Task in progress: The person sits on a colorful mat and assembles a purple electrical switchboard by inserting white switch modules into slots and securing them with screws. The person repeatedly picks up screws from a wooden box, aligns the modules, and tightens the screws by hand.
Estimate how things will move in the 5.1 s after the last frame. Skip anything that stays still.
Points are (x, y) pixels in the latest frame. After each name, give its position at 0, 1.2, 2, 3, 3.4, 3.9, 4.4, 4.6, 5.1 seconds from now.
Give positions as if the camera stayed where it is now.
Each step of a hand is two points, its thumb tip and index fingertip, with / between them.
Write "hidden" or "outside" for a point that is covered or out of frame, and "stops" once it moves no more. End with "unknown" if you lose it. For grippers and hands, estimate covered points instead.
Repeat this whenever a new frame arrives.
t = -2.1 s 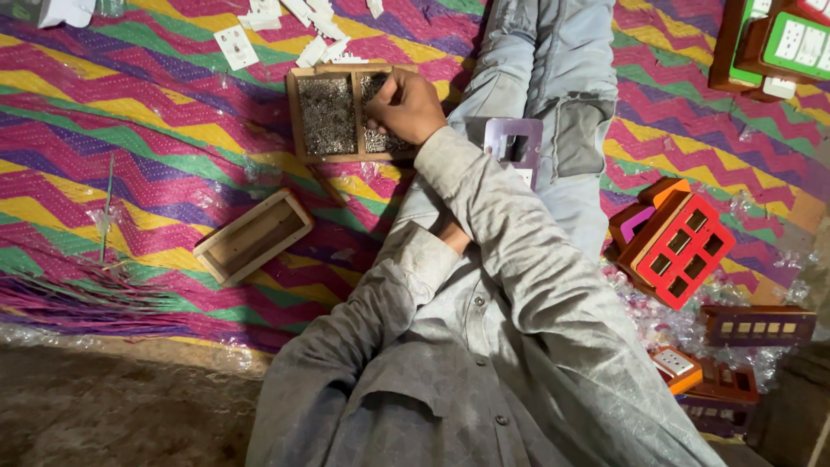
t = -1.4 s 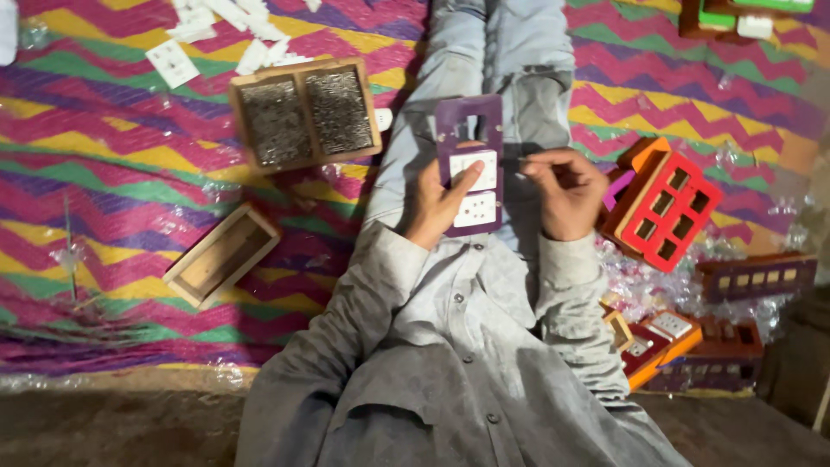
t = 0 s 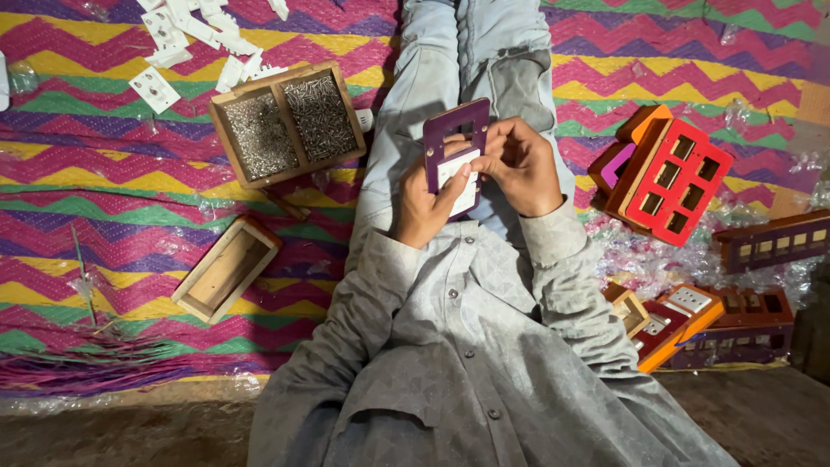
purple switchboard plate: (456, 160) (459, 195) (283, 154) (377, 119) (418, 109) (417, 110) stops
small metal nut: hidden hidden hidden (430, 95) (444, 122) (441, 122) hidden hidden hidden
left hand: (466, 168)/(464, 147) (462, 243)/(452, 170) (308, 236)/(265, 168) (354, 151)/(392, 119) (387, 128)/(425, 109) (384, 127)/(416, 106) (379, 125)/(418, 103) (379, 125)/(430, 105) (377, 125)/(415, 104)
right hand: (472, 159)/(484, 139) (519, 167)/(489, 176) (280, 146)/(274, 132) (437, 109)/(438, 97) (457, 130)/(457, 117) (447, 131)/(446, 117) (436, 153)/(441, 138) (434, 153)/(453, 125) (434, 154)/(443, 118)

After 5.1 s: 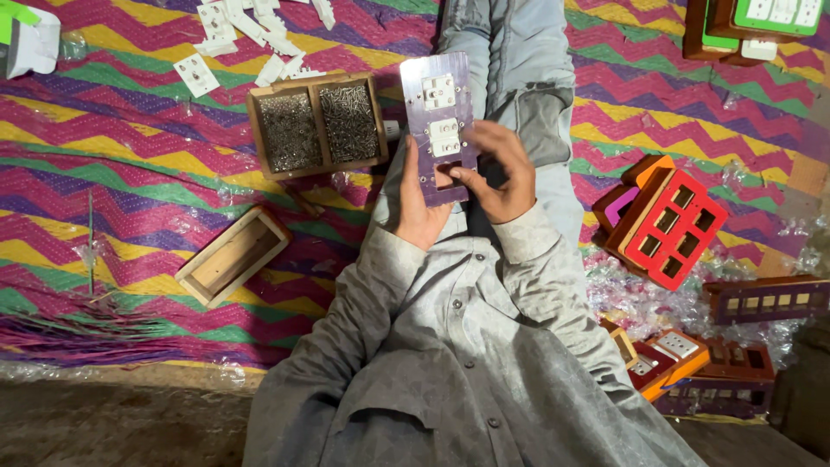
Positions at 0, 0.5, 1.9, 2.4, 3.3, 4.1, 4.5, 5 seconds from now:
purple switchboard plate: (440, 128) (435, 130) (430, 127) (427, 120) (422, 151) (414, 145) (461, 129) (414, 135)
white socket module: (196, 75) (196, 75) (196, 75) (196, 75) (196, 75) (196, 75) (196, 75) (230, 77)
left hand: (406, 138)/(444, 124) (399, 142)/(445, 127) (413, 153)/(431, 138) (449, 151)/(444, 130) (433, 150)/(443, 149) (457, 147)/(445, 126) (420, 143)/(407, 124) (429, 142)/(420, 123)
right hand: (457, 172)/(471, 140) (453, 176)/(460, 162) (441, 212)/(443, 151) (515, 147)/(490, 156) (495, 149)/(502, 131) (379, 95)/(375, 84) (220, 119)/(196, 91) (213, 96)/(199, 81)

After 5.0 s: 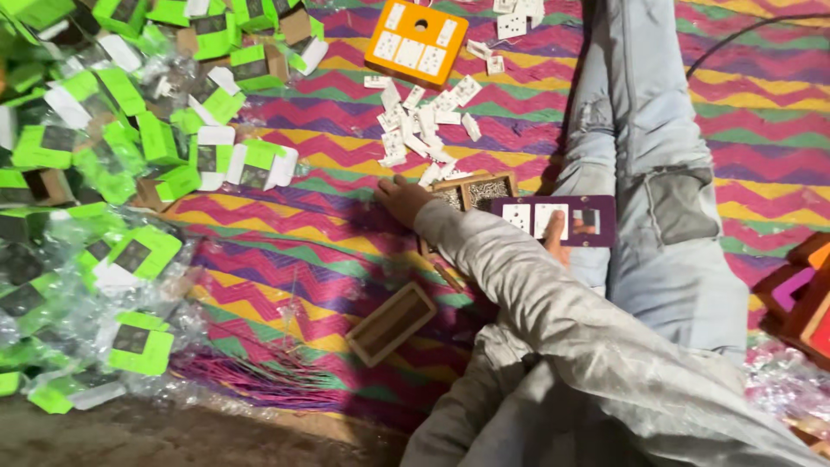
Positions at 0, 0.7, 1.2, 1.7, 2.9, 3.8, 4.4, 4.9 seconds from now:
purple switchboard plate: (550, 221) (553, 211) (572, 225) (574, 228) (584, 224) (570, 227) (579, 236) (582, 239)
white socket module: (403, 184) (446, 184) (652, 226) (619, 235) (621, 229) (607, 233) (615, 240) (616, 241)
left hand: (567, 227)/(554, 210) (565, 218)/(554, 199) (596, 230)/(596, 216) (588, 235)/(590, 226) (619, 223)/(614, 213) (592, 243)/(577, 222) (607, 253)/(603, 237) (610, 254)/(607, 245)
right hand: (382, 197)/(373, 186) (444, 195)/(438, 167) (652, 231)/(656, 209) (630, 234)/(638, 212) (473, 240)/(474, 239) (513, 284)/(499, 273) (638, 235)/(646, 229) (635, 237)/(642, 231)

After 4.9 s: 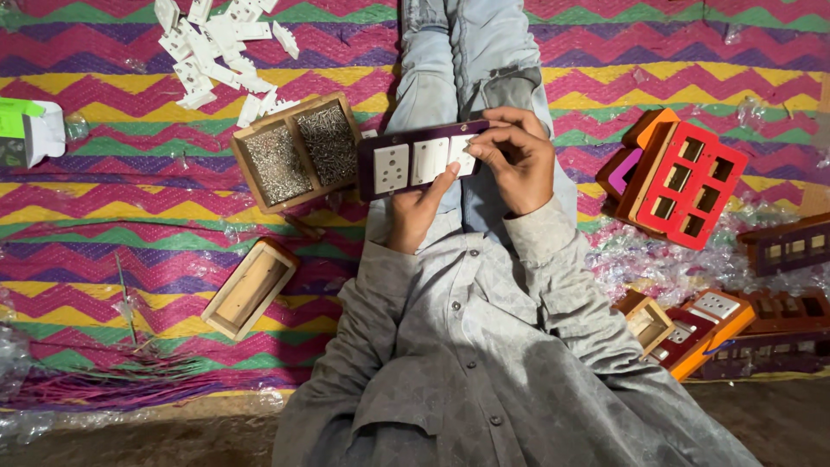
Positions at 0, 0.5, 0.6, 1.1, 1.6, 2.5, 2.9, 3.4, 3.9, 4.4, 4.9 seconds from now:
purple switchboard plate: (425, 158) (433, 164) (431, 163) (422, 146) (431, 180) (218, 241) (252, 229) (307, 213) (437, 182) stops
white socket module: (462, 154) (469, 159) (469, 159) (465, 149) (462, 175) (178, 213) (220, 200) (282, 181) (434, 145) stops
left hand: (454, 170)/(451, 161) (459, 176)/(452, 166) (456, 178)/(450, 169) (459, 194)/(468, 198) (457, 214)/(462, 158) (168, 258)/(196, 200) (204, 244)/(241, 191) (256, 214)/(301, 167) (404, 163)/(452, 153) stops
right hand: (471, 149)/(476, 140) (472, 147)/(500, 131) (473, 149)/(502, 128) (494, 126)/(492, 129) (482, 142)/(480, 145) (299, 176)/(301, 175) (305, 171)/(301, 165) (350, 134)/(340, 124) (471, 151)/(470, 137) (456, 153)/(454, 144) (459, 149)/(462, 141)

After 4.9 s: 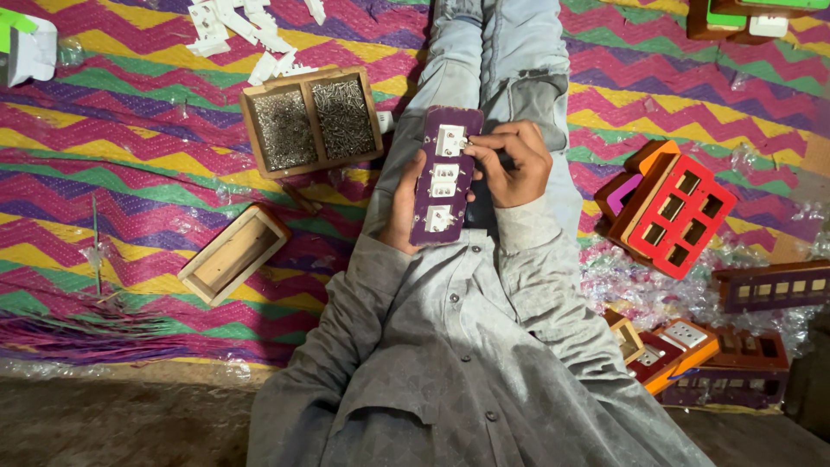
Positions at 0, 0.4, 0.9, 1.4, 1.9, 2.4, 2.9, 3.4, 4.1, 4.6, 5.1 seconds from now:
left hand: (418, 150)/(463, 154) (410, 151)/(458, 158) (413, 149)/(462, 156) (410, 148)/(458, 155) (408, 149)/(458, 155) (411, 149)/(460, 155) (411, 149)/(458, 155) (410, 151)/(459, 157) (402, 144)/(459, 151) stops
right hand: (474, 145)/(479, 137) (459, 156)/(472, 145) (467, 148)/(477, 138) (469, 147)/(475, 136) (463, 152)/(476, 147) (468, 149)/(477, 139) (470, 147)/(475, 137) (465, 149)/(477, 139) (456, 162)/(469, 148) (457, 163)/(463, 139) (455, 161)/(463, 146)

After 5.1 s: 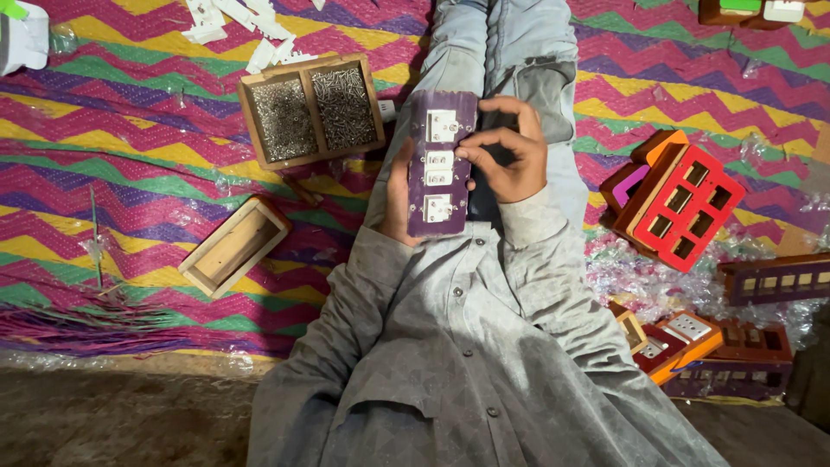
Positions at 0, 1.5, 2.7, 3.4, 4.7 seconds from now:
purple switchboard plate: (441, 163) (481, 155) (469, 155) (469, 155) (485, 140)
white socket module: (441, 126) (483, 125) (469, 123) (469, 120) (489, 120)
left hand: (404, 134)/(459, 139) (454, 158)/(434, 109) (472, 129)/(470, 120) (473, 130)/(469, 119) (491, 134)/(480, 119)
right hand: (458, 151)/(467, 136) (487, 137)/(507, 97) (480, 138)/(493, 92) (489, 123)/(505, 92) (332, 130)/(329, 127)

